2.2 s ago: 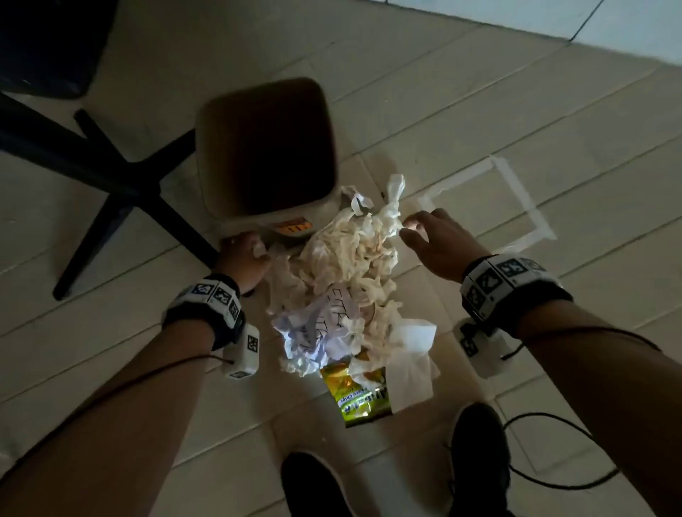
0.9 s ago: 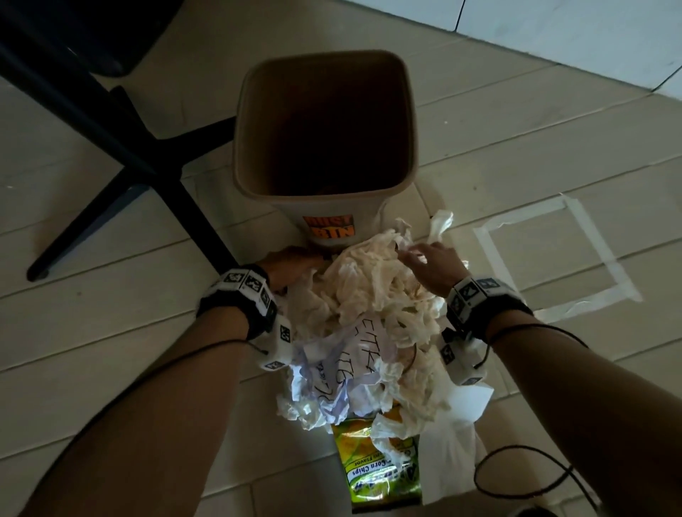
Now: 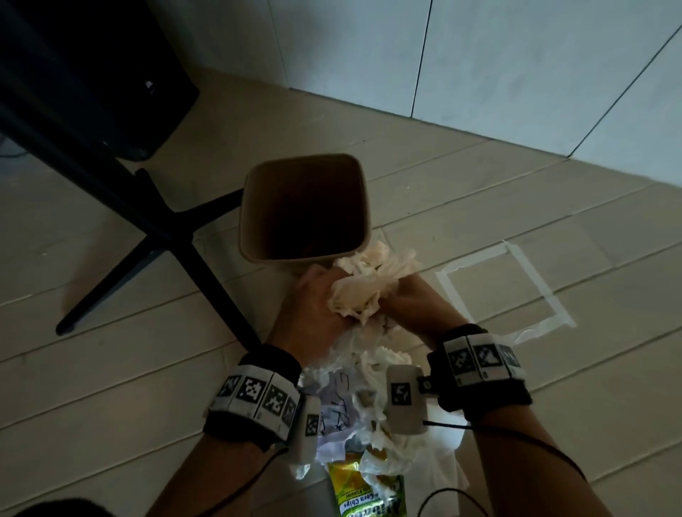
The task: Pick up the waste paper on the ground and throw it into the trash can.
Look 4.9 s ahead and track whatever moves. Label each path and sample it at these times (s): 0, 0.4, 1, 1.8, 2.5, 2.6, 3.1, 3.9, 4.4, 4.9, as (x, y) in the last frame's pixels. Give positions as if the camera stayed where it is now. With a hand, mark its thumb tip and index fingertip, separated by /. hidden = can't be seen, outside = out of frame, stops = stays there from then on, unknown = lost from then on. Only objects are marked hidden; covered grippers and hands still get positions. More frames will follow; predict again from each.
bunch of crumpled cream tissues: (368, 282) (351, 166) (325, 212) (322, 239) (322, 239) (322, 239) (322, 239) hidden hidden hidden
bunch of tissues with scribbled paper: (357, 400) (357, 400) (357, 400) (357, 400) (357, 400) (357, 400) (355, 386) (358, 217) (323, 205) (327, 236)
small crumpled white paper scrap: hidden (386, 304) (386, 304) (384, 297) (398, 310) (400, 315) hidden hidden hidden hidden
left hand: (363, 320)/(358, 282) (351, 197)/(338, 135) (324, 227)/(316, 213) (316, 324)/(311, 306) (291, 336)/(304, 339) (297, 348)/(310, 347) (364, 447)/(353, 372) (358, 249)/(347, 192) (333, 252)/(311, 194) (315, 244)/(323, 234)
right hand: (361, 300)/(353, 284) (356, 197)/(340, 170) (327, 213)/(328, 201) (375, 305)/(375, 281) (389, 315)/(391, 311) (390, 319)/(392, 317) (368, 412)/(381, 368) (365, 212)/(345, 189) (320, 185)/(326, 169) (319, 219)/(317, 197)

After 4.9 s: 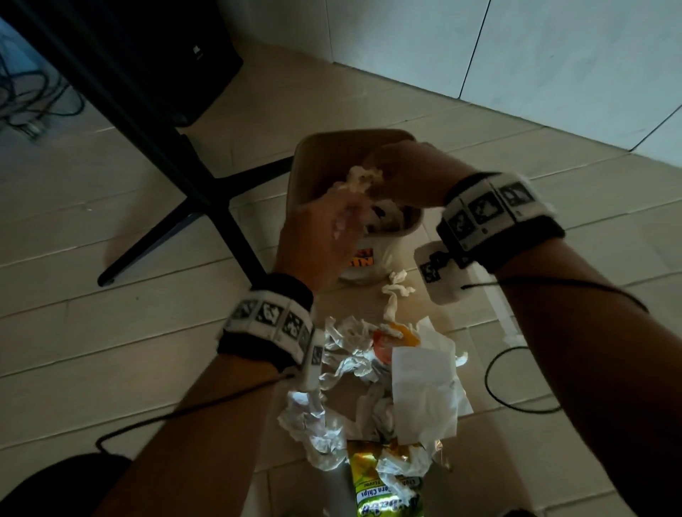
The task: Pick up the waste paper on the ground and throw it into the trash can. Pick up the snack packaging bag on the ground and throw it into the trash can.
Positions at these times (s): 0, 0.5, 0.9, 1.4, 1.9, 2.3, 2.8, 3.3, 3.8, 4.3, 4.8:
white paper sheet bunched with orange scrap: (418, 378) (418, 378) (409, 375) (408, 369) (409, 356) (413, 369) (427, 303) (375, 84) (356, 184) (358, 187) (372, 205)
left hand: (364, 211)/(372, 202) (398, 317)/(410, 294) (392, 314)/(403, 300) (394, 310)/(417, 285) (417, 355)/(407, 326) (408, 376)/(426, 328) (431, 327)/(424, 294) (397, 116)/(379, 102) (369, 217)/(358, 170) (367, 207)/(363, 181) (370, 167)/(374, 158)
right hand: (368, 188)/(366, 167) (420, 348)/(436, 302) (407, 391)/(422, 326) (410, 380)/(424, 336) (409, 375)/(422, 331) (409, 372)/(413, 339) (421, 321)/(420, 307) (374, 104)/(365, 75) (349, 185)/(362, 165) (351, 195)/(363, 188) (389, 156)/(388, 91)

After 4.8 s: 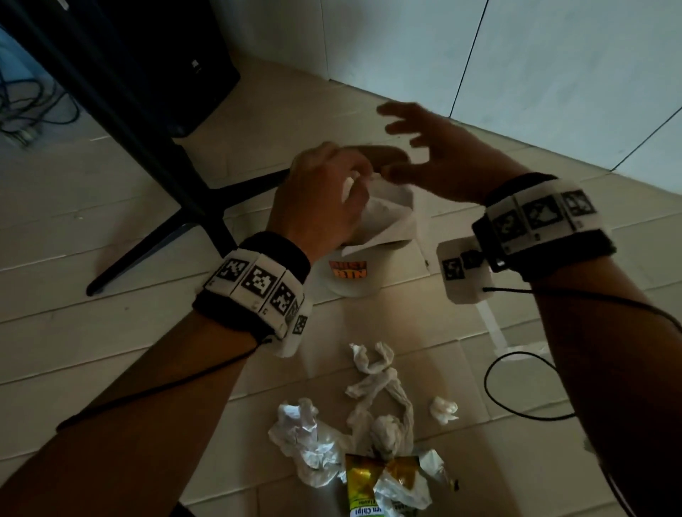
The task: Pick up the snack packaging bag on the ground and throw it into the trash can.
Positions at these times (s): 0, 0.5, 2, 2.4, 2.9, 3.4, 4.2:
crumpled bluish-white paper: (309, 440) (309, 440) (333, 440) (344, 405) (342, 456) (361, 427) (349, 429)
long twisted white tissue: (380, 405) (380, 405) (393, 398) (429, 437) (423, 460) (419, 480) (428, 436)
green and yellow corn chips bag: (382, 488) (382, 488) (382, 488) (382, 488) (387, 508) (399, 481) (406, 409)
left hand: (364, 183)/(368, 174) (393, 371)/(403, 348) (336, 467)/(335, 430) (334, 402)/(345, 388) (347, 472)/(333, 440) (354, 428)/(349, 418) (343, 419)/(335, 406)
right hand: (382, 172)/(382, 112) (422, 364)/(436, 344) (397, 375)/(408, 378) (431, 381)/(422, 381) (388, 496)/(422, 443) (412, 456)/(417, 452) (423, 401)/(419, 390)

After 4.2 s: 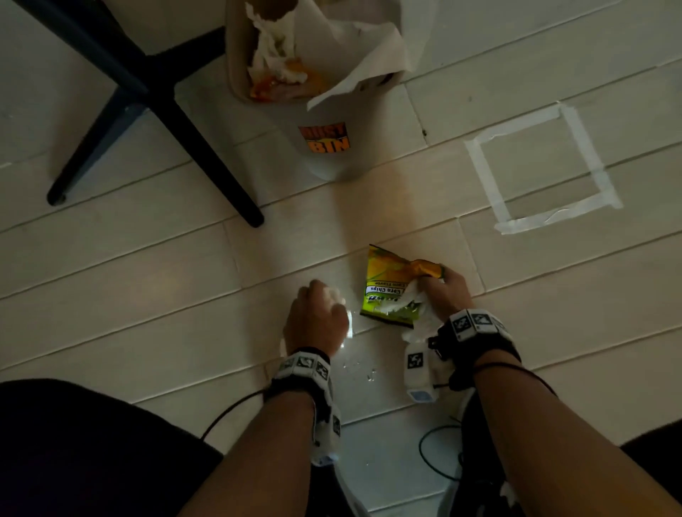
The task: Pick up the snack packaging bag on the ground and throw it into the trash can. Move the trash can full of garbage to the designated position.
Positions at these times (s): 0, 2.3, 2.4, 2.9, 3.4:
left hand: (336, 303)/(327, 292) (324, 78)/(310, 67) (314, 70)/(298, 56) (317, 67)/(319, 33) (334, 107)/(342, 62)
right hand: (417, 280)/(413, 272) (327, 51)/(338, 54) (314, 56)/(328, 62) (342, 51)/outside (383, 40)/(404, 1)

